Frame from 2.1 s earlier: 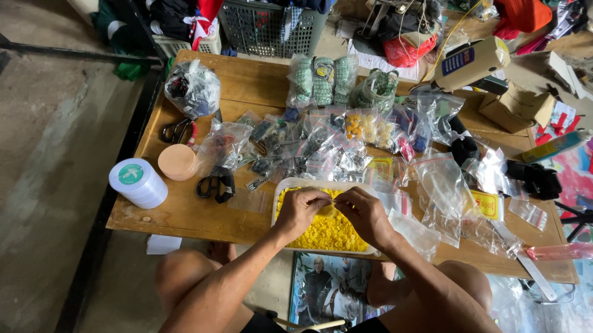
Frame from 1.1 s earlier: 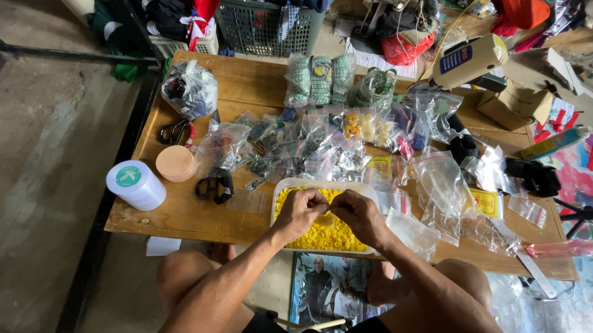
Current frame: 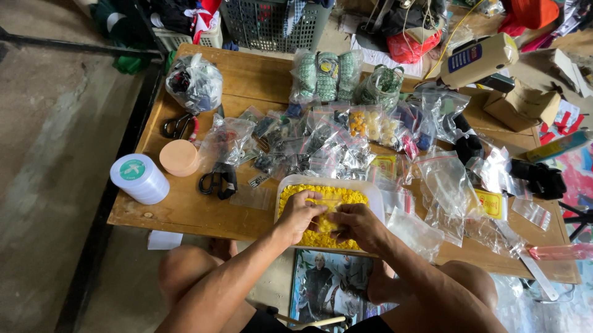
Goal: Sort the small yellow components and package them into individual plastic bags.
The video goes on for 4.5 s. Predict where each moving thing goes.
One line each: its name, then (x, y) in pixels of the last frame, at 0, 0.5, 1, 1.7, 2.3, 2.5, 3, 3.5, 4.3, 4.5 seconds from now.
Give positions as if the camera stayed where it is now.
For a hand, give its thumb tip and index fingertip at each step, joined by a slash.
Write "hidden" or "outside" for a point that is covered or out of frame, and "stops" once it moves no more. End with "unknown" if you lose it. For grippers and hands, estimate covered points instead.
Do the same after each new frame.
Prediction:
small clear zip bag of yellow components: (326, 222) (364, 164) (358, 171) stops
small clear zip bag of yellow components: hidden hidden hidden hidden hidden hidden hidden (381, 184) (379, 178) (356, 202)
left hand: (327, 205)/(321, 196) (318, 198)/(318, 193) (313, 194)/(317, 193) (305, 231)/(307, 234) (310, 224)/(305, 225) (316, 225)/(310, 224) (312, 190)/(314, 189) (313, 166)/(319, 157) (325, 173)/(322, 163) (351, 196)/(350, 189)
right hand: (326, 216)/(330, 215) (368, 162)/(372, 159) (371, 166)/(369, 166) (352, 220)/(350, 213) (355, 193)/(353, 191) (384, 189)/(383, 185) (386, 201)/(385, 192) (385, 190)/(383, 185) (382, 169)/(380, 164) (355, 186)/(357, 176)

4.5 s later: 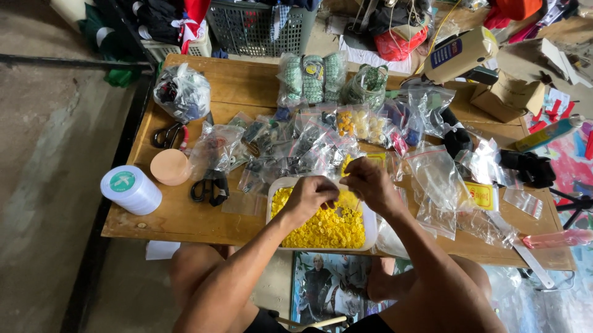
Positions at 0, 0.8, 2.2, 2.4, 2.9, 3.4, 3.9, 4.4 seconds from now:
small clear zip bag of yellow components: (347, 197) (329, 202) (328, 208) (329, 209) (321, 213) (317, 213) (320, 207) (325, 208)
left hand: (341, 191)/(340, 184) (326, 195)/(329, 195) (332, 203)/(332, 217) (319, 203)/(318, 211) (312, 210)/(310, 221) (315, 209)/(307, 217) (324, 201)/(324, 199) (335, 222)/(338, 202)
right hand: (345, 181)/(346, 171) (338, 190)/(333, 188) (329, 198)/(328, 194) (333, 197)/(332, 192) (326, 216)/(324, 213) (316, 221)/(320, 220) (330, 214)/(327, 220) (329, 213)/(325, 208)

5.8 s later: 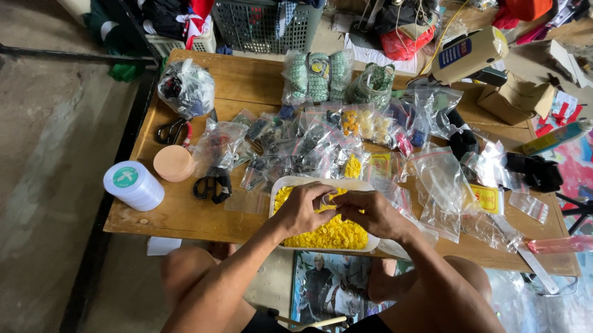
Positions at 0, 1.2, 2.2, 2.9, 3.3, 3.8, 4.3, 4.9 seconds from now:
small clear zip bag of yellow components: (327, 203) (311, 201) (327, 215) (315, 197) (316, 199) (320, 208) (325, 214) (325, 214)
left hand: (336, 211)/(335, 196) (324, 213)/(321, 199) (334, 227)/(333, 212) (323, 208)/(322, 191) (323, 210)/(322, 194) (327, 217)/(326, 201) (330, 223)/(332, 208) (333, 223)/(334, 208)
right hand: (338, 212)/(331, 211) (334, 217)/(334, 212) (335, 206)/(331, 204) (333, 217)/(331, 207) (328, 215)/(328, 216) (340, 204)/(337, 200) stops

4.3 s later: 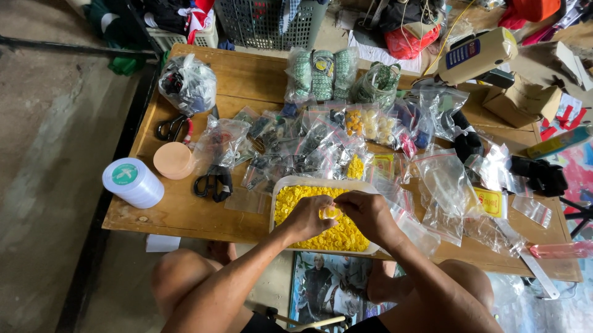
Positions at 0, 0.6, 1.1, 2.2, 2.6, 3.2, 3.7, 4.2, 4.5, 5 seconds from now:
small clear zip bag of yellow components: (327, 213) (327, 212) (310, 187) (329, 212) (329, 212) (326, 204) (312, 194) (327, 203) (331, 208) (304, 187)
left hand: (332, 221)/(334, 206) (335, 222)/(336, 206) (324, 193)/(324, 181) (335, 220)/(340, 204) (336, 222)/(339, 206) (334, 212)/(335, 197) (322, 200)/(321, 185) (333, 214)/(333, 196) (341, 221)/(341, 201) (316, 195)/(316, 174)
right hand: (343, 205)/(336, 202) (340, 205)/(337, 200) (343, 201)/(340, 196) (339, 205)/(336, 200) (339, 203)/(335, 200) (346, 199)/(344, 195) (325, 221)/(323, 220) (346, 204)/(344, 196) (344, 206)/(339, 200) (318, 227)/(312, 212)

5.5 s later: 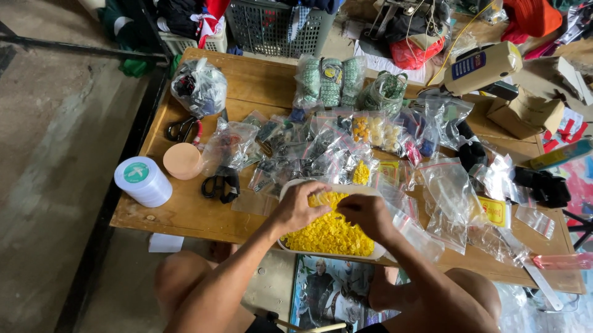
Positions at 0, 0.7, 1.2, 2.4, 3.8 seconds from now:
small clear zip bag of yellow components: (319, 200) (340, 211) (334, 215) (338, 204) (336, 209)
left hand: (329, 208)/(331, 192) (350, 223)/(350, 204) (347, 218)/(347, 205) (343, 220)/(343, 194) (349, 221)/(348, 194)

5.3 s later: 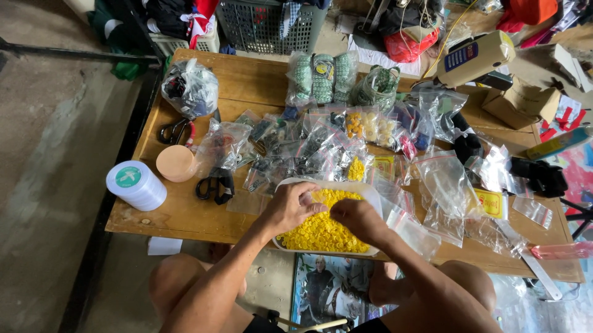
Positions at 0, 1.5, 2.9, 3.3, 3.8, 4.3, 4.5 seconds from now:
small clear zip bag of yellow components: (309, 198) (326, 205) (328, 208) (333, 207) (332, 209) (331, 218) (327, 221)
left hand: (326, 209)/(319, 194) (337, 217)/(332, 199) (339, 221)/(336, 201) (340, 213)/(337, 199) (333, 200)/(334, 200) (334, 208)/(334, 213) (334, 207)/(329, 214)
right hand: (331, 215)/(330, 211) (342, 211)/(340, 208) (339, 205)/(336, 201) (334, 208)/(335, 210) (338, 205)/(342, 194) (333, 212)/(335, 200) (333, 211)/(336, 203)

